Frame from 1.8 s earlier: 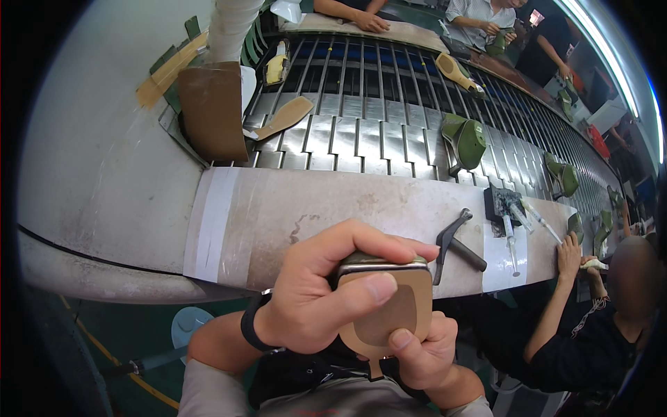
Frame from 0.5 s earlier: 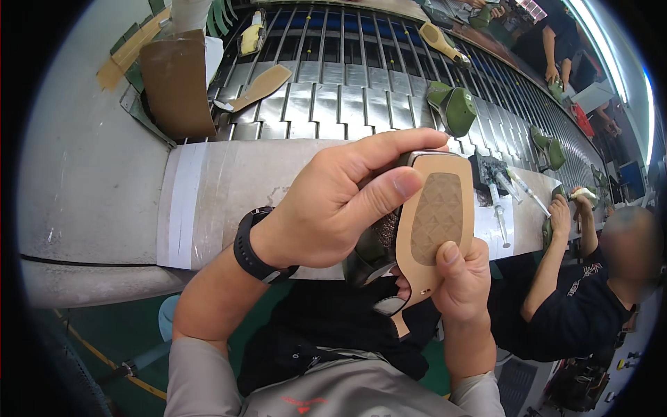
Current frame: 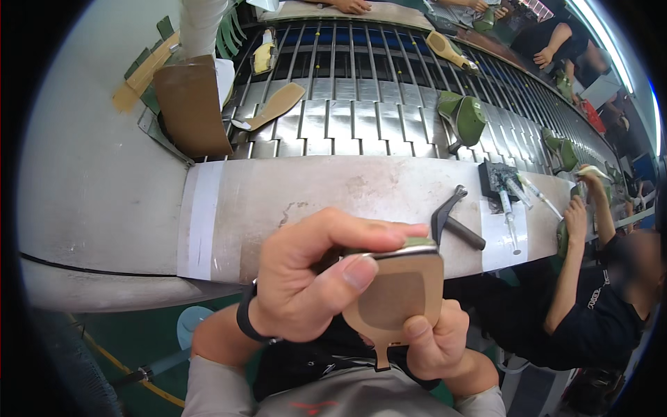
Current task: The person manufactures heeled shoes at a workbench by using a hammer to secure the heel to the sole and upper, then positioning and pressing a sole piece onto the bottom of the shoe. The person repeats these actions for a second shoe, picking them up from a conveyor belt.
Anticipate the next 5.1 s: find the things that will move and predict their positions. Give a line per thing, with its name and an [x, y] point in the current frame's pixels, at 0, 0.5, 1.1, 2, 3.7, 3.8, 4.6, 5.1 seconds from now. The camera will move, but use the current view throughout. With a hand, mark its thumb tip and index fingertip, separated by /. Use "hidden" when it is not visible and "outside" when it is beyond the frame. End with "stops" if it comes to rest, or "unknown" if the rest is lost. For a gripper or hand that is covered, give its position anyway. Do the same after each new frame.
green last with silver sandal upper: [401, 248] [336, 269] [311, 244] [307, 245] [277, 220] [275, 220] [305, 233] [298, 230]
tan sole with metallic heel: [394, 302] [341, 328] [277, 274] [272, 274] [287, 242] [285, 242] [330, 240] [321, 236]
left hand: [372, 263]/[390, 236] [345, 286]/[298, 254] [262, 218]/[248, 189] [257, 214]/[243, 187] [251, 149]/[319, 186] [249, 152]/[317, 183] [330, 146]/[332, 161] [325, 147]/[328, 163]
right hand: [405, 318]/[379, 324] [328, 342]/[334, 332] [316, 299]/[329, 299] [309, 291]/[329, 305] [318, 224]/[294, 194] [315, 223]/[294, 194] [316, 184]/[325, 185] [304, 193]/[313, 191]

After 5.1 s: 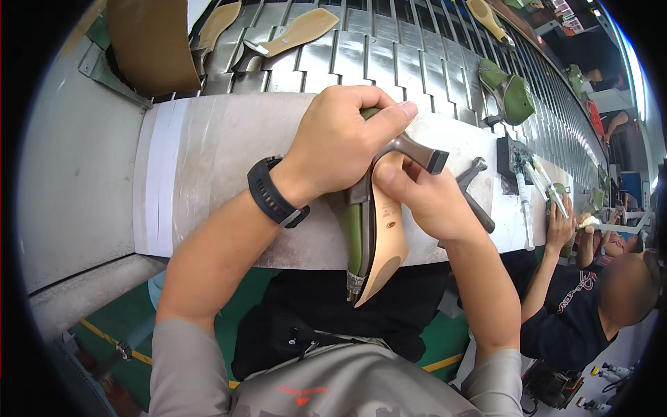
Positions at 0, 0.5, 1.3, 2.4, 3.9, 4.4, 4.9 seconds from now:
green last with silver sandal upper: [355, 208] [350, 210] [348, 221] [350, 222] [374, 212] stops
tan sole with metallic heel: [389, 219] [384, 221] [380, 222] [340, 263] [394, 222] [399, 205] [390, 214]
black cobbler's hammer: [470, 195] [470, 195] [470, 195] [470, 195] [462, 249] [459, 250] [467, 236]
left hand: [411, 108]/[397, 123] [408, 106]/[395, 122] [406, 110]/[390, 124] [328, 282]/[322, 233] [366, 244]/[409, 154] [358, 254]/[404, 162] [353, 254]/[402, 161]
right hand: [373, 164]/[365, 153] [367, 184]/[361, 170] [361, 234]/[364, 176] [369, 247]/[384, 186] [456, 247]/[467, 217] [431, 235]/[442, 204] [436, 220]/[441, 189]

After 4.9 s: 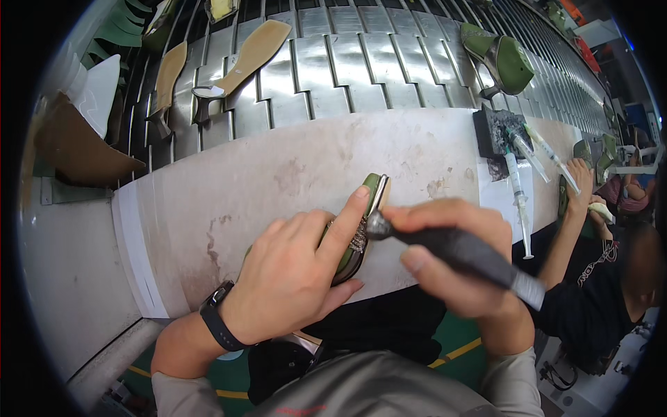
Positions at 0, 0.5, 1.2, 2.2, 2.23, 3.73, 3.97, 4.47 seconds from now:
green last with silver sandal upper: [346, 242] [336, 255] [313, 258] [308, 278] [308, 277] [243, 364] [214, 356] [227, 351]
tan sole with metallic heel: [365, 242] [354, 264] [321, 291] [313, 314] [315, 313] [367, 404] [338, 415] outside
black cobbler's hammer: [453, 250] [363, 350] [336, 363] [362, 358] [367, 355] outside outside outside
left hand: [341, 284]/[361, 187] [337, 279]/[349, 188] [304, 273]/[306, 223] [314, 296]/[296, 243] [318, 296]/[296, 238] [371, 360]/[414, 399] [350, 374]/outside [345, 395]/outside
right hand: [403, 252]/[403, 216] [337, 324]/[341, 307] [304, 346]/[298, 326] [340, 341]/[346, 323] [346, 339]/[353, 318] [420, 413]/[437, 406] outside/[450, 399] outside

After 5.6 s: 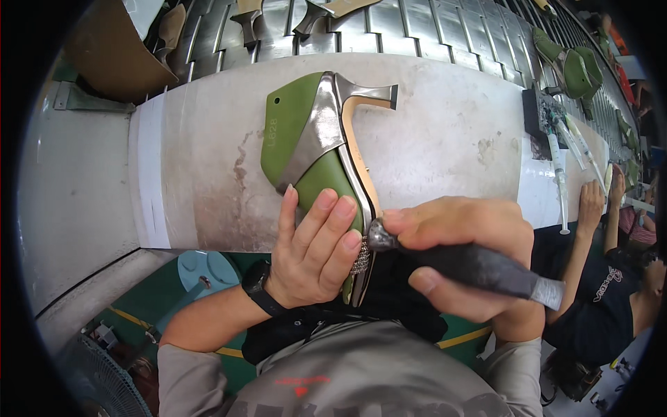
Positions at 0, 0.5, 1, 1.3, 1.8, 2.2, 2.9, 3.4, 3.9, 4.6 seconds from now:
green last with silver sandal upper: [318, 167] [316, 168] [320, 163] [320, 161] [315, 168] [307, 163] [279, 168] [310, 137] [506, 7] [479, 3]
tan sole with metallic heel: [363, 172] [368, 169] [373, 174] [375, 174] [379, 197] [362, 173] [336, 170] [295, 191] [472, 19] [461, 26]
black cobbler's hammer: [467, 265] [418, 355] [461, 245] [451, 161] [428, 97] [455, 180] [432, 198] [487, 174] stops
tan sole with metallic heel: [339, 8] [339, 8] [339, 8] [339, 8] [339, 8] [339, 8] [339, 8] [339, 8] [339, 8] outside
left hand: [352, 243]/[355, 226] [354, 245]/[358, 225] [359, 262]/[363, 238] [361, 273]/[366, 249] [362, 275]/[366, 251] [354, 261]/[353, 241] [339, 264]/[306, 224] [117, 165]/[178, 98] [298, 157]/[314, 144] [336, 28]/outside
right hand: [417, 268]/[416, 235] [380, 345]/[381, 323] [416, 255]/[417, 215] [402, 182]/[394, 157] [375, 111]/[372, 106] [399, 206]/[392, 186] [419, 184]/[418, 143] [462, 170]/[343, 158] [490, 28]/[485, 19] [366, 29]/[387, 4]

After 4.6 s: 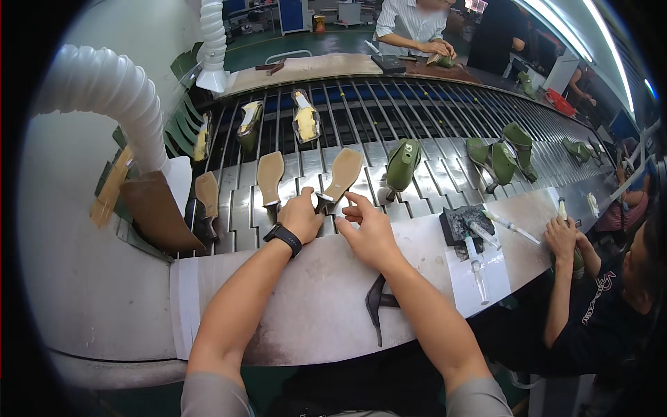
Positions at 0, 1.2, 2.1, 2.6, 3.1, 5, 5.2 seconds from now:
green last with silver sandal upper: [305, 119] [296, 119] [257, 297] [295, 319] [274, 350] [239, 366] [240, 370]
tan sole with metallic heel: [340, 179] [339, 195] [388, 233] [368, 258] [366, 264] [301, 392] [301, 397]
left hand: [320, 212]/[309, 188] [296, 138]/[280, 126] [235, 340]/[218, 327] [319, 388]/[324, 378] [299, 388]/[296, 352] [246, 415]/[275, 342] [239, 400]/[274, 351]
right hand: [338, 218]/[348, 193] [341, 216]/[341, 209] [366, 298]/[363, 283] [353, 283]/[355, 301] [365, 320]/[375, 299] [282, 413]/[272, 406] [281, 413]/[276, 413]

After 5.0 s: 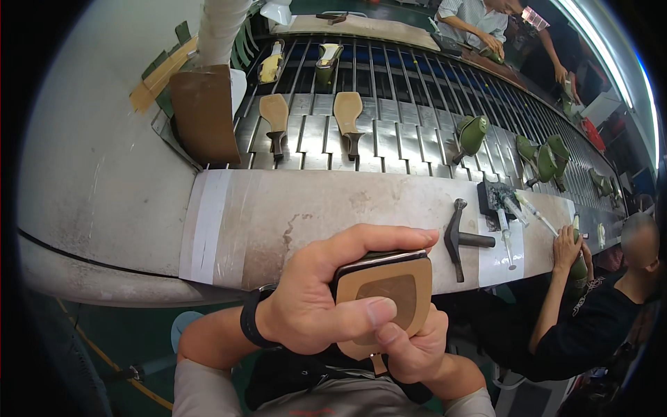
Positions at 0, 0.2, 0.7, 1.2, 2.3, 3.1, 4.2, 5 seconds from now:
green last with silver sandal upper: [370, 259] [371, 262] [368, 251] [370, 258] [332, 257] [288, 245] [306, 237] [308, 223]
tan sole with metallic heel: [386, 304] [384, 309] [396, 300] [418, 266] [347, 313] [257, 283] [335, 210] [272, 213]
left hand: [387, 308]/[415, 233] [382, 290]/[415, 241] [397, 312]/[428, 220] [396, 173]/[440, 180] [302, 273]/[322, 251] [250, 227]/[245, 206] [331, 114]/[352, 105] [272, 147]/[323, 123]
right hand: [379, 322]/[363, 316] [375, 323]/[362, 325] [393, 314]/[371, 308] [424, 270]/[402, 249] [358, 329]/[363, 331] [281, 302]/[298, 301] [353, 221]/[345, 246] [296, 210]/[330, 190]

